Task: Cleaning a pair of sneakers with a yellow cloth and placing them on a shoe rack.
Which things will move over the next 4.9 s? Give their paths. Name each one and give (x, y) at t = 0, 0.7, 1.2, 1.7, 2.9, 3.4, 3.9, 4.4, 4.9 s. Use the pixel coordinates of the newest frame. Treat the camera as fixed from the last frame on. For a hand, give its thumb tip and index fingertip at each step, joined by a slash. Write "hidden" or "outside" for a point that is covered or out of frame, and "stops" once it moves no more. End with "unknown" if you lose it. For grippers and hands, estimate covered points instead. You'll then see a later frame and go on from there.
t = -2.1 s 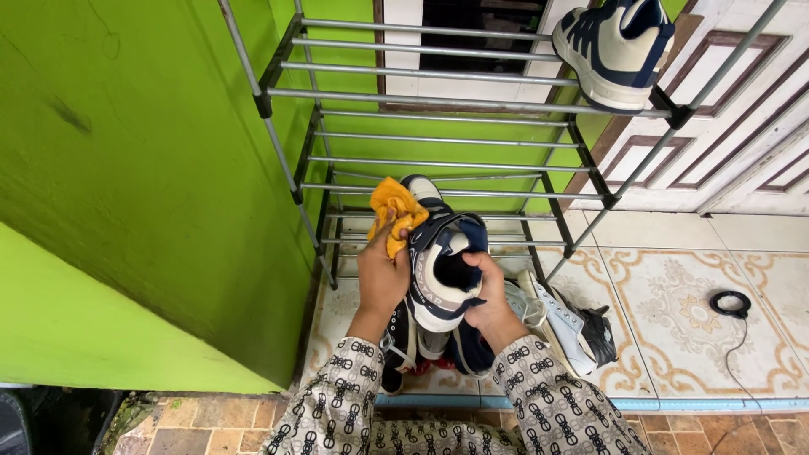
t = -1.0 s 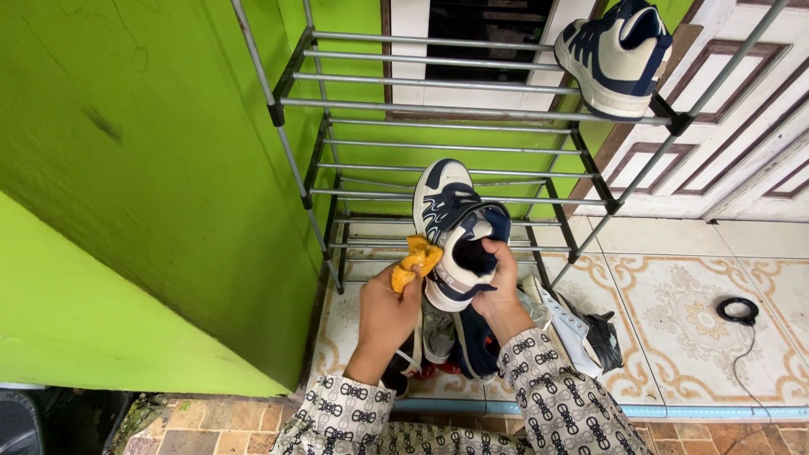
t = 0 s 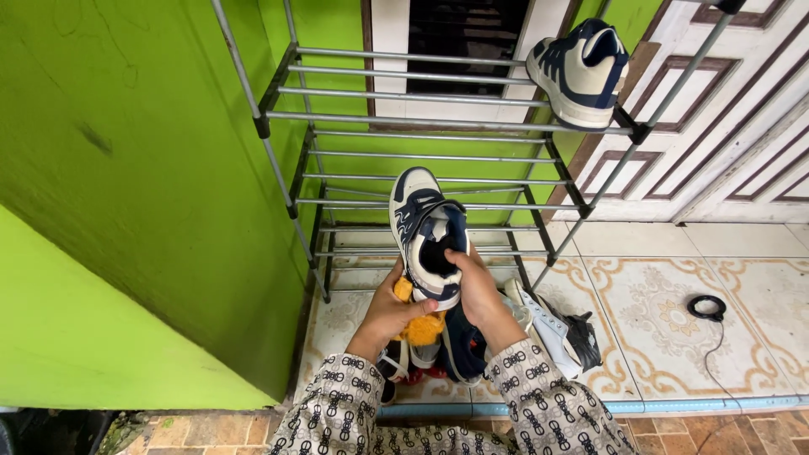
navy and cream sneaker: (429, 238) (458, 219) (509, 154) (528, 104) (526, 66) (517, 135) stops
yellow cloth: (420, 321) (436, 304) (472, 242) (482, 201) (484, 162) (476, 160) (473, 273) (492, 349) (520, 397)
left hand: (438, 304)/(407, 261) (456, 292)/(421, 228) (490, 212)/(457, 170) (501, 163)/(476, 137) (506, 118)/(482, 101) (483, 155)/(471, 119) (459, 270)/(463, 257) (473, 352)/(479, 354) (505, 389)/(508, 353)
right hand: (449, 251)/(442, 236) (484, 239)/(473, 224) (530, 152)/(508, 152) (501, 157)/(515, 120) (503, 106)/(521, 82) (517, 140)/(546, 107) (481, 279)/(477, 270) (517, 368)/(506, 348) (554, 384)/(538, 381)

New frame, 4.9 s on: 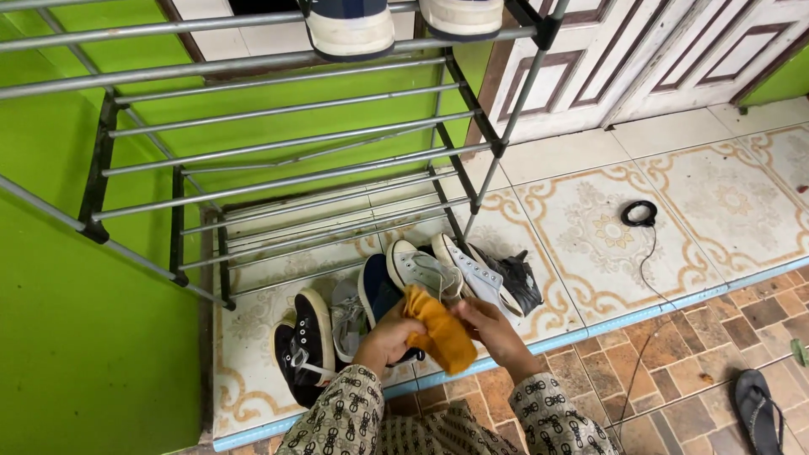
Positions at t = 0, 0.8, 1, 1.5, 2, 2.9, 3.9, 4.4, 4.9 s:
yellow cloth: (439, 329) (499, 302) (491, 297) (485, 295) (477, 296) (465, 287) (265, 304) (306, 190) (251, 229)
pale blue-white canvas sneaker: (477, 277) (477, 277) (477, 277) (452, 254) (452, 256) (436, 241) (57, 311) (30, 367) (35, 378)
left hand: (423, 326)/(422, 292) (468, 298)/(466, 312) (458, 293)/(444, 307) (461, 284)/(472, 303) (470, 295)/(437, 306) (439, 279)/(461, 289) (228, 267)/(277, 257) (216, 290)/(250, 276) (225, 297)/(260, 286)
right hand: (462, 306)/(451, 308) (511, 287)/(506, 294) (494, 294)/(491, 298) (478, 310)/(486, 314) (472, 313)/(478, 308) (458, 310)/(472, 305) (265, 328)/(279, 302) (308, 212)/(309, 179) (303, 239)/(259, 222)

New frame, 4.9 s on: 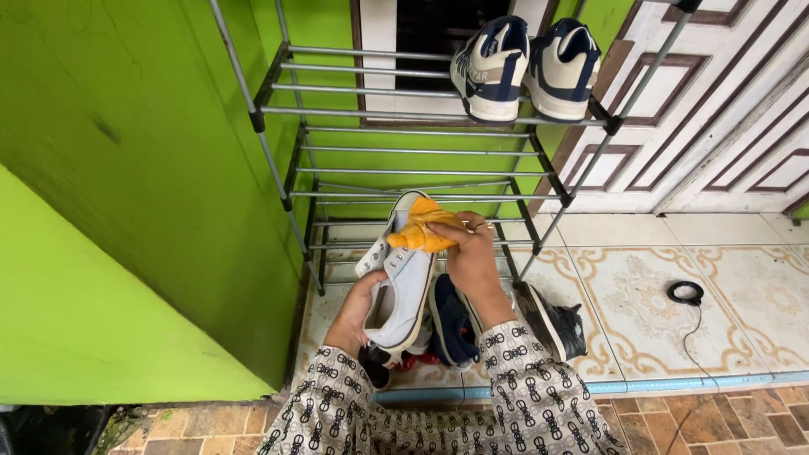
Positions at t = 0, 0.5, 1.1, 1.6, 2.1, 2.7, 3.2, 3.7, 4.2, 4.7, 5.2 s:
yellow cloth: (422, 227) (443, 230) (425, 231) (420, 246) (411, 252) (426, 254) (421, 244) (471, 215) (400, 247) (468, 216) (412, 242)
pale blue-white canvas sneaker: (402, 274) (409, 268) (406, 264) (396, 264) (396, 270) (404, 251) (425, 230) (414, 243) (420, 232) (413, 246) (415, 237)
left hand: (386, 272)/(408, 272) (393, 270)/(415, 272) (389, 260)/(408, 261) (370, 254)/(388, 254) (372, 252)/(395, 255) (369, 235)/(391, 239) (395, 273)/(393, 247) (371, 268)/(374, 241) (368, 256)/(373, 243) (367, 262)/(375, 247) (368, 255)/(373, 247)
right hand: (456, 246)/(431, 224) (461, 242)/(434, 218) (434, 256)/(425, 221) (435, 263)/(423, 231) (421, 282)/(404, 252) (422, 271)/(424, 243) (429, 276)/(417, 237) (477, 246)/(467, 209) (413, 277)/(390, 246) (483, 242)/(467, 211) (419, 275)/(405, 238)

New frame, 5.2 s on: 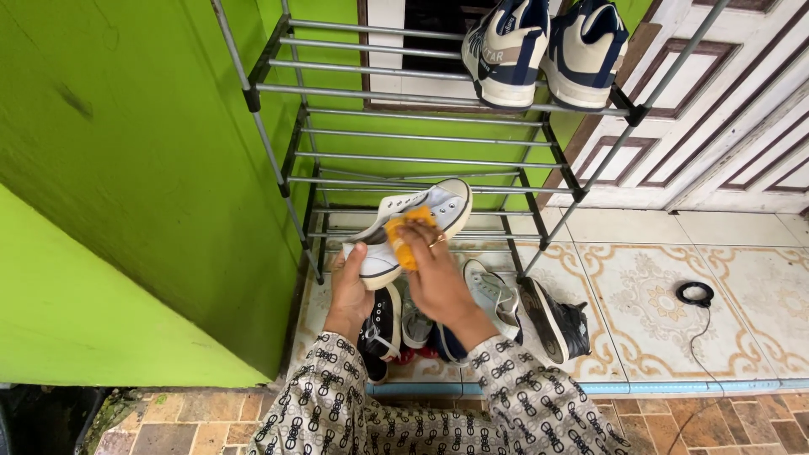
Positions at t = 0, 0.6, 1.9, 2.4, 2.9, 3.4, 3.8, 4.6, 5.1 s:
yellow cloth: (408, 234) (389, 242) (384, 248) (439, 211) (433, 222) (386, 237) (450, 208) (383, 243) (410, 231)
left hand: (363, 245)/(369, 237) (351, 244)/(363, 236) (353, 243)/(363, 242) (343, 246)/(362, 237) (360, 247)/(370, 241) (347, 245)/(358, 240) stops
right hand: (414, 268)/(400, 229) (408, 270)/(381, 248) (391, 285)/(372, 247) (462, 239)/(442, 208) (430, 254)/(421, 222) (409, 265)/(378, 241) (468, 236)/(451, 202) (388, 277)/(376, 237) (434, 255)/(405, 236)

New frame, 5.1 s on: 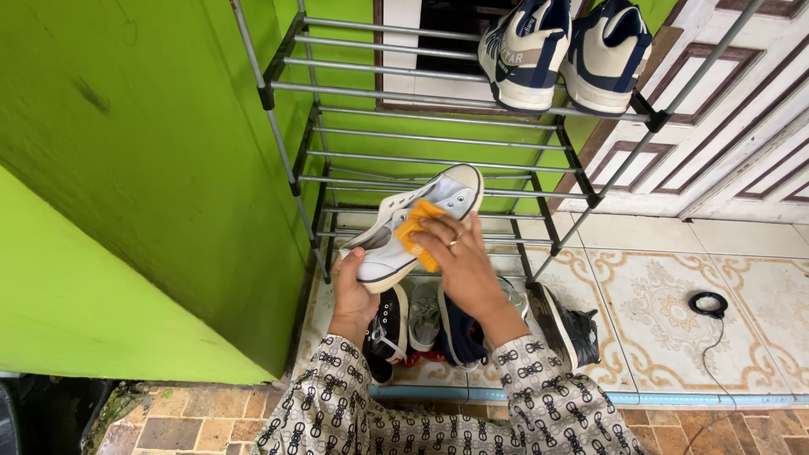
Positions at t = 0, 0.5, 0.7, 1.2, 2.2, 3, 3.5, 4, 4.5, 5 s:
yellow cloth: (420, 231) (456, 216) (443, 223) (393, 245) (423, 233) (429, 225) (454, 214) (387, 254) (483, 203) (424, 230)
left hand: (359, 249)/(367, 236) (362, 251)/(372, 237) (364, 252)/(373, 238) (358, 249)/(367, 241) (368, 250)/(375, 239) (339, 241)/(369, 234) stops
right hand: (444, 256)/(415, 237) (464, 248)/(451, 216) (438, 258)/(432, 223) (412, 278)/(383, 250) (424, 269)/(412, 232) (445, 257)/(418, 231) (461, 251)/(442, 220) (401, 290)/(374, 275) (493, 238)/(480, 204) (432, 262)/(409, 241)

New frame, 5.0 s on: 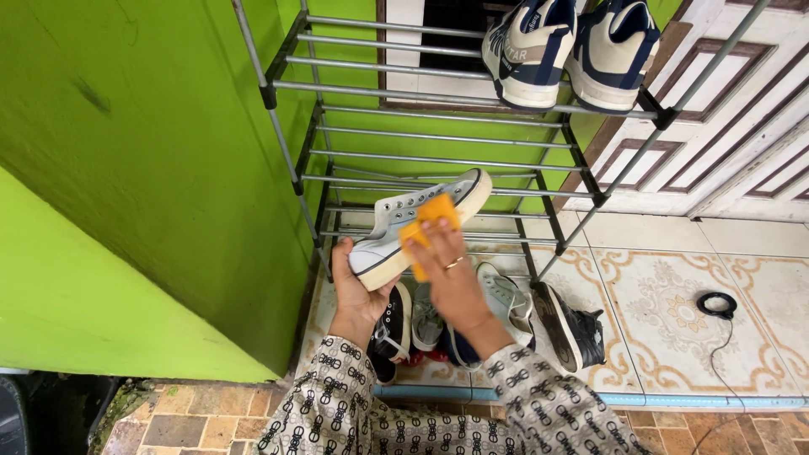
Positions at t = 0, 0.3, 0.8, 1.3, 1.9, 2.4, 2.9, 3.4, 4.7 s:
yellow cloth: (427, 229) (381, 260) (470, 211) (460, 218) (387, 250) (477, 202) (462, 218) (409, 245) (407, 248)
left hand: (343, 240)/(378, 240) (342, 237)/(390, 240) (335, 239)/(373, 238) (337, 240)/(374, 239) (340, 244)/(369, 240) (346, 249)/(370, 239) (370, 254)/(376, 238) stops
right hand: (435, 261)/(412, 240) (385, 302)/(358, 283) (479, 249)/(462, 216) (465, 252)/(447, 218) (397, 283)/(367, 263) (487, 235)/(471, 196) (462, 256)/(447, 216) (421, 279)/(394, 247) (419, 284)/(393, 249)

